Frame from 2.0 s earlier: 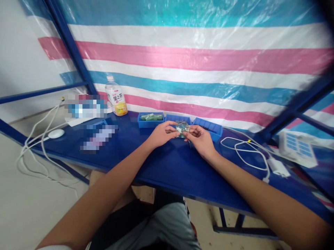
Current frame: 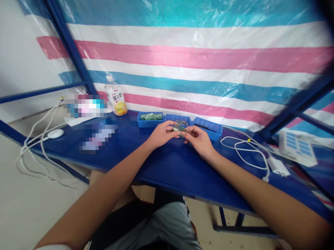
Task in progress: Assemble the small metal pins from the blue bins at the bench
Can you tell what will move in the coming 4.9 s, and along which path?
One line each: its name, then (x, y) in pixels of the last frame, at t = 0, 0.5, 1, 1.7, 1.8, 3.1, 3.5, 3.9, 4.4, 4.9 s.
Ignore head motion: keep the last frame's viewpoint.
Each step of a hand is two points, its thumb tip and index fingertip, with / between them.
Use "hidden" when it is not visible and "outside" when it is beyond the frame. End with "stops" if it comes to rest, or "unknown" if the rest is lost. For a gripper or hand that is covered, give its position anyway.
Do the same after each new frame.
small clear bag of green parts: (181, 129) (180, 131) (181, 129) (178, 125) (168, 123) hidden hidden hidden hidden hidden
small clear bag of green parts: hidden hidden hidden hidden hidden (162, 131) (158, 126) (176, 140) (181, 132) (181, 130)
left hand: (181, 133)/(179, 126) (174, 130)/(177, 129) (179, 134)/(177, 128) (178, 130)/(179, 126) (171, 124)/(174, 121) (168, 136)/(167, 132) (161, 126)/(163, 127) (178, 133)/(180, 134) (179, 135)/(178, 129) (181, 136)/(179, 127)
right hand: (182, 134)/(184, 131) (185, 134)/(184, 133) (189, 128)/(188, 126) (185, 132)/(181, 130) (183, 133)/(180, 132) (177, 139)/(176, 137) (178, 138)/(177, 136) (179, 138)/(179, 132) (182, 135)/(183, 129) (182, 134)/(184, 129)

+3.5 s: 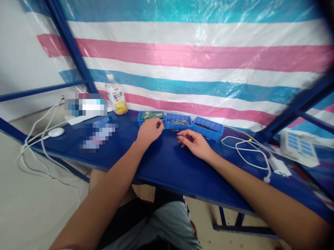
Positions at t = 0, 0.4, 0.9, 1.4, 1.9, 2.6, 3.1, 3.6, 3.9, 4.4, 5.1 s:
small clear bag of green parts: (159, 125) (176, 139) (181, 131) (182, 129) (181, 129) (182, 128) (185, 126) (181, 128) (182, 129) (182, 129) (185, 128)
left hand: (162, 125)/(163, 126) (179, 132)/(181, 133) (180, 135)/(179, 128) (181, 135)/(180, 127) (182, 136)/(182, 127) (181, 133)/(180, 127) (180, 129)/(178, 125) (180, 130)/(179, 126) (180, 131)/(178, 124) (181, 133)/(178, 125) (182, 130)/(182, 126)
right hand: (179, 138)/(177, 136) (180, 137)/(180, 132) (182, 135)/(184, 128) (183, 134)/(185, 128) (183, 135)/(185, 128) (183, 134)/(187, 128) (187, 129)/(192, 126) (190, 127)/(188, 127) (184, 132)/(186, 125) (183, 133)/(184, 130) (185, 132)/(187, 129)

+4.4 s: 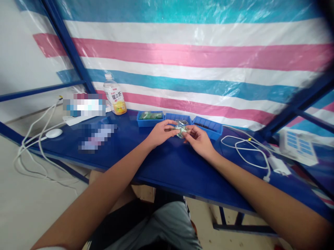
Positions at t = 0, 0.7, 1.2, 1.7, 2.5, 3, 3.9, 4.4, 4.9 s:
small clear bag of green parts: (182, 128) (184, 128) (165, 122) hidden hidden hidden hidden hidden hidden
left hand: (180, 133)/(178, 125) (182, 130)/(181, 126) (172, 124)/(172, 118) (154, 118)/(156, 115) (172, 135)/(177, 132) (171, 134)/(176, 134) (179, 137)/(185, 130) (181, 135)/(186, 132) (184, 134)/(187, 130)
right hand: (182, 133)/(183, 130) (185, 132)/(186, 129) (181, 138)/(178, 134) (187, 134)/(183, 131) (186, 139)/(179, 135) (184, 139)/(177, 135) (183, 138)/(183, 131) (187, 133)/(185, 131) (186, 134)/(184, 133)

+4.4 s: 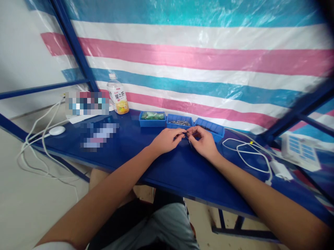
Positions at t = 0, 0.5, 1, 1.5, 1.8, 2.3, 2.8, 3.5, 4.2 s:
left hand: (183, 136)/(188, 133) (185, 136)/(188, 131) (184, 135)/(180, 127) (181, 136)/(184, 130) (183, 133)/(184, 127) (185, 134)/(187, 132) (185, 134)/(187, 133) (181, 130)/(183, 130) (175, 138)/(179, 136)
right hand: (189, 135)/(187, 132) (188, 135)/(186, 134) (187, 134)/(186, 132) (185, 136)/(183, 135) (184, 135)/(185, 130) (186, 134)/(184, 137) (184, 136)/(183, 136) (186, 132)/(184, 134) (190, 127)/(188, 135)

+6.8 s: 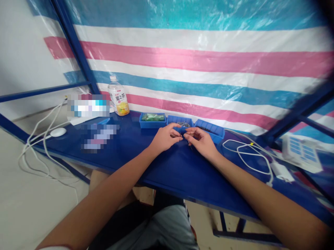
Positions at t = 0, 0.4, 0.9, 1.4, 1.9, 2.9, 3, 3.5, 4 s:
left hand: (181, 140)/(182, 128) (182, 143)/(185, 128) (181, 138)/(184, 124) (183, 136)/(185, 124) (186, 137)/(186, 134) (177, 141)/(181, 138) (177, 140)/(181, 138) (173, 138)/(181, 136) (180, 137)/(186, 136)
right hand: (184, 136)/(185, 131) (184, 138)/(184, 133) (184, 137)/(186, 132) (181, 141)/(182, 140) (185, 138)/(183, 138) (194, 126)/(191, 133) (193, 127)/(191, 133) (193, 127)/(190, 134) (184, 138)/(184, 136)

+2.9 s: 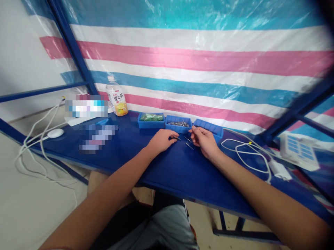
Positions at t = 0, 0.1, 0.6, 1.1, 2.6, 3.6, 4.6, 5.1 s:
left hand: (176, 140)/(180, 138) (176, 140)/(180, 138) (172, 138)/(180, 136) (179, 137)/(184, 136) (181, 137)/(183, 134) (182, 138)/(182, 126) (178, 135)/(176, 130) (180, 141)/(179, 136)
right hand: (192, 126)/(190, 133) (191, 126)/(190, 133) (191, 127)/(189, 134) (183, 138)/(183, 136) (184, 137)/(183, 134) (182, 139)/(183, 132) (183, 137)/(182, 136) (181, 140)/(180, 140)

